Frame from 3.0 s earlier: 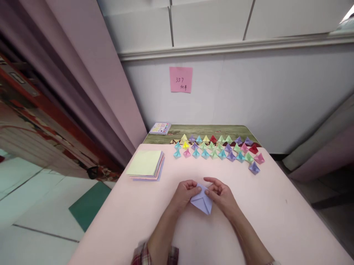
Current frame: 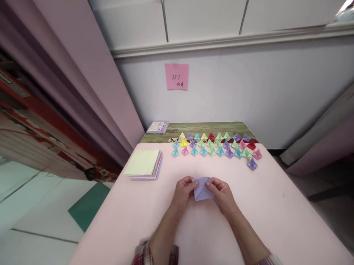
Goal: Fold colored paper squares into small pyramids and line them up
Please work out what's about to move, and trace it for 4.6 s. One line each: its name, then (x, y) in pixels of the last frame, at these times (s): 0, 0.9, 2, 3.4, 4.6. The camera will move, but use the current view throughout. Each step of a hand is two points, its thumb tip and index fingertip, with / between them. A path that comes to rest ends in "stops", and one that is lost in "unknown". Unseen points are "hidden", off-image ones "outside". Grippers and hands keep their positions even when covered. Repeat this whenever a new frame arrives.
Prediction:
lavender origami paper: (202, 188) (199, 179) (200, 182) (202, 186) (199, 189)
left hand: (199, 182)/(195, 185) (192, 178)/(191, 182) (194, 179)/(193, 182) (203, 186)/(197, 177) (204, 190)/(203, 195)

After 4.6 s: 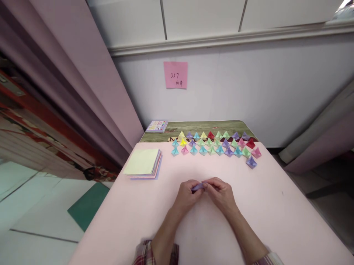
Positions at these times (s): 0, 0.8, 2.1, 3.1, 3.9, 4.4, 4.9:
lavender origami paper: (199, 187) (203, 184) (206, 178) (201, 179) (204, 189) (203, 185) (201, 180)
left hand: (204, 188)/(203, 193) (210, 192)/(208, 196) (204, 185)/(202, 179) (199, 179)/(200, 184) (202, 185)/(201, 191) (202, 185)/(197, 178) (204, 183)/(205, 185)
right hand: (205, 184)/(203, 183) (208, 179)/(206, 180) (211, 177)/(210, 178) (210, 182)/(205, 182) (209, 185)/(209, 188) (207, 184)/(209, 182) (208, 181)/(208, 178)

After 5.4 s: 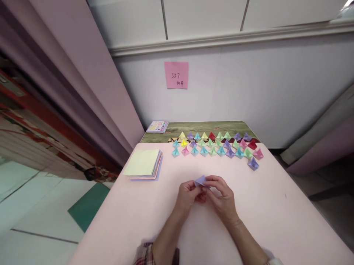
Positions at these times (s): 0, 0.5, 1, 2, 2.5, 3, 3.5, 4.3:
left hand: (205, 187)/(205, 188) (202, 186)/(205, 184) (202, 184)/(205, 185) (202, 184)/(201, 183) (200, 183)/(198, 187) (198, 180)/(198, 187) (195, 177)/(196, 179) (197, 180)/(198, 180)

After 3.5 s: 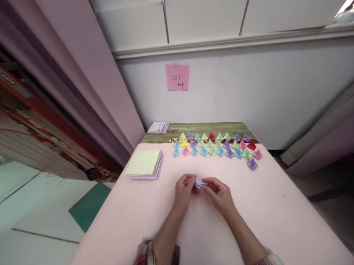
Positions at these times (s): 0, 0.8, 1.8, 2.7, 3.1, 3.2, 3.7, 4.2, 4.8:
lavender origami paper: (200, 183) (202, 182) (203, 178) (202, 185) (205, 188) (206, 191) (204, 192) (204, 189) (203, 186)
left hand: (195, 177)/(196, 179) (197, 179)/(198, 180) (204, 184)/(202, 183) (202, 184)/(202, 188) (204, 188)/(202, 188) (205, 189)/(203, 190) (204, 187)/(202, 190) (205, 188)/(199, 175) (208, 189)/(204, 192)
right hand: (204, 188)/(203, 181) (206, 184)/(204, 182) (207, 181)/(205, 183) (206, 183)/(202, 188) (207, 184)/(205, 188) (208, 184)/(207, 191) (206, 189)/(209, 190) (205, 186)/(205, 182) (207, 184)/(206, 183)

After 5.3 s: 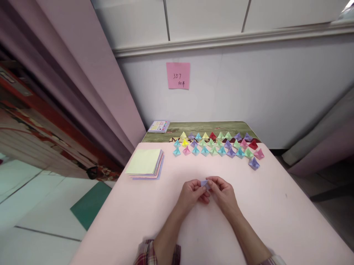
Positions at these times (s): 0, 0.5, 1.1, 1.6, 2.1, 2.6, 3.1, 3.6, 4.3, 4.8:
lavender origami paper: (204, 185) (204, 185) (204, 185) (203, 183) (204, 185) (204, 183) (204, 183) (205, 186) (210, 202) (217, 204)
left hand: (208, 187)/(206, 190) (209, 187)/(207, 190) (206, 184)/(206, 189) (205, 184)/(206, 189) (202, 180)/(205, 187) (204, 181)/(206, 186) (204, 183)/(203, 184) (204, 184)/(204, 186) (190, 174)/(191, 178) (222, 211)/(221, 195)
right hand: (210, 181)/(208, 180) (207, 184)/(206, 183) (209, 184)/(205, 182) (211, 191)/(202, 185) (211, 189)/(204, 184) (207, 185)/(204, 177) (206, 186)/(203, 180) (207, 185)/(205, 187) (212, 181)/(208, 179) (228, 174)/(224, 176)

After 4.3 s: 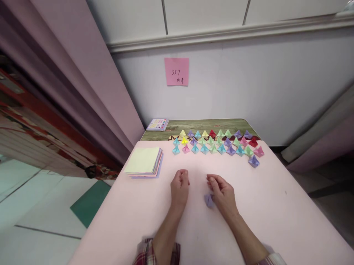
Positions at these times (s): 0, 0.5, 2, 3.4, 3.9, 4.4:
lavender origami paper: (209, 200) (216, 202) (202, 182) stops
left hand: (189, 173)/(190, 177) (222, 209)/(220, 193) (200, 182)/(200, 177) (195, 184)/(202, 184) (196, 185)/(202, 185) (201, 185)/(201, 188)
right hand: (211, 179)/(208, 177) (227, 172)/(223, 174) (207, 186)/(204, 185) (212, 181)/(209, 179) (212, 183)/(207, 183) (212, 185)/(206, 184)

